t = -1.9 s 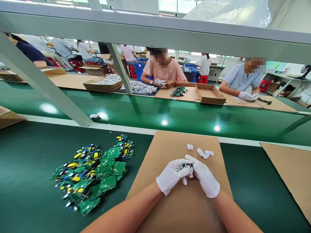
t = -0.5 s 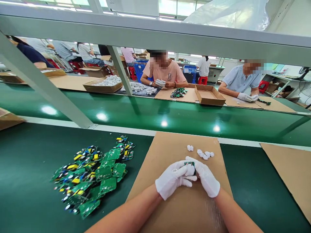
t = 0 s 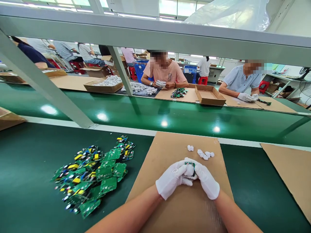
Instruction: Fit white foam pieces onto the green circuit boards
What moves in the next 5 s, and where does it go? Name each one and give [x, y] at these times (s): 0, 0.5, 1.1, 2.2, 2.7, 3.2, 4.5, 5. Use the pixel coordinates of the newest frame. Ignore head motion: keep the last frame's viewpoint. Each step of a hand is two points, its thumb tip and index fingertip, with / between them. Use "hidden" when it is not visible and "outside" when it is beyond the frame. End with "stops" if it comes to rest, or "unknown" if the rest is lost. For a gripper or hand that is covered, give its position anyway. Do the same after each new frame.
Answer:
green circuit board: [190, 167] [190, 166] [189, 166] [190, 167] [198, 165] hidden [140, 126] [140, 126]
green circuit board: [122, 139] [122, 139] [122, 139] [122, 139] [122, 139] [122, 139] [122, 139] [139, 141]
left hand: [190, 166]/[193, 173] [188, 164]/[196, 165] [189, 165]/[195, 168] [192, 168]/[198, 166] [188, 158]/[186, 152] unknown
right hand: [191, 166]/[184, 161] [190, 166]/[183, 164] [190, 167]/[183, 164] [189, 167]/[183, 165] [215, 161]/[207, 148] [213, 154]/[211, 159] [179, 201]/[174, 171] [183, 179]/[179, 165]

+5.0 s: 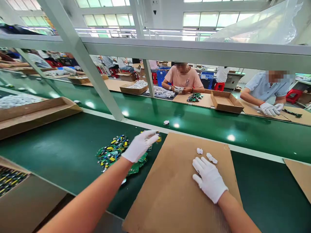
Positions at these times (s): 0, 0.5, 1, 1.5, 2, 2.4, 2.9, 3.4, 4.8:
green circuit board: [157, 137] [192, 160] [196, 162] [195, 164] [196, 165] [197, 164] [198, 164] [201, 166] [201, 166]
left hand: [158, 136]/[158, 132] [191, 153]/[195, 156] [199, 166]/[200, 157] [200, 165]/[202, 162] [203, 167]/[202, 168] [204, 166]/[202, 169] [202, 166]/[205, 165] [200, 165]/[205, 168] [206, 169]/[207, 170]
right hand: [194, 178]/[190, 164] [211, 162]/[207, 159] [205, 168]/[203, 163] [202, 169]/[199, 161] [201, 169]/[198, 167] [200, 172]/[198, 161] [200, 169]/[198, 164] [199, 169]/[198, 160] [205, 164]/[197, 161]

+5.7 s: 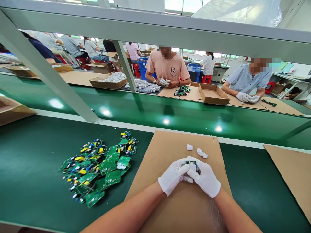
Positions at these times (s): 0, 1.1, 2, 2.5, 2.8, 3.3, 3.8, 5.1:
green circuit board: [191, 164] [191, 162] [187, 130] [147, 123] [110, 116] stops
left hand: [192, 165]/[196, 168] [194, 165]/[197, 168] [189, 132]/[188, 134] [180, 136]/[182, 129] [183, 163]/[187, 150] [182, 188]/[189, 166] outside/[166, 216] outside/[172, 211]
right hand: [187, 170]/[186, 158] [193, 163]/[187, 157] [204, 155]/[203, 153] [205, 156]/[202, 156] [203, 154]/[200, 152] [207, 152]/[206, 148] [210, 152]/[209, 150] [182, 182]/[181, 162]

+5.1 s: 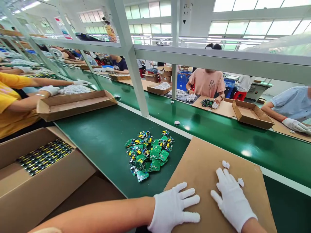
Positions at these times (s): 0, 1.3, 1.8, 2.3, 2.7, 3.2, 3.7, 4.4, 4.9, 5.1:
green circuit board: hidden [165, 135] [224, 172] [218, 173] [221, 174] [221, 174] [223, 177] [224, 178] stops
left hand: outside/[202, 221] [170, 139]/[168, 135] [227, 169]/[225, 166] [226, 180]/[219, 164] [228, 182]/[225, 173] [226, 184]/[226, 174] [229, 180]/[227, 172] [232, 183]/[227, 187] [233, 182]/[234, 186] [231, 182]/[230, 187]
right hand: [209, 197]/[211, 176] [221, 180]/[218, 174] [240, 182]/[235, 178] [236, 182]/[232, 179] [233, 184]/[233, 180] [232, 184]/[227, 180] [231, 183]/[229, 176] [224, 187]/[221, 177] [224, 185]/[223, 171] [224, 185]/[223, 171]

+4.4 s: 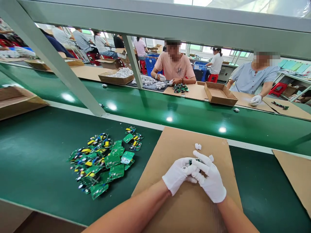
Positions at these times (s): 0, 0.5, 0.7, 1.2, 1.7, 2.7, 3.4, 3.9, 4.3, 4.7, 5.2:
green circuit board: [193, 162] [198, 163] [197, 163] [196, 164] [199, 166] [201, 172] [199, 165] [200, 164] [199, 165] [195, 159] [157, 134]
left hand: [199, 166]/[197, 170] [198, 165]/[201, 167] [198, 165]/[199, 169] [201, 166]/[200, 169] [201, 168]/[202, 169] [197, 166]/[198, 169] [202, 166]/[202, 169] [199, 164]/[202, 169] [204, 173]/[203, 171] [193, 155]/[189, 148] unknown
right hand: [194, 170]/[191, 161] [195, 168]/[194, 155] [195, 168]/[194, 155] [194, 169]/[191, 166] [197, 168]/[194, 154] [200, 165]/[193, 155] [197, 163]/[192, 159] [197, 165]/[192, 158] [197, 165]/[193, 156] [209, 160]/[206, 152] [211, 158]/[209, 149]

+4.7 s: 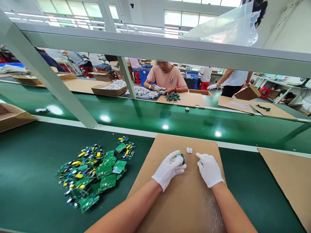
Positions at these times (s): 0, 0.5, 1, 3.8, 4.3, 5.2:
green circuit board: [181, 159] [141, 140] [107, 123] stops
green circuit board: [130, 146] [130, 146] [130, 146] [130, 146] [136, 142] [174, 157]
right hand: [200, 162]/[197, 155] [202, 160]/[199, 151] [196, 161]/[194, 149] [189, 165]/[185, 160] [188, 165]/[186, 161] unknown

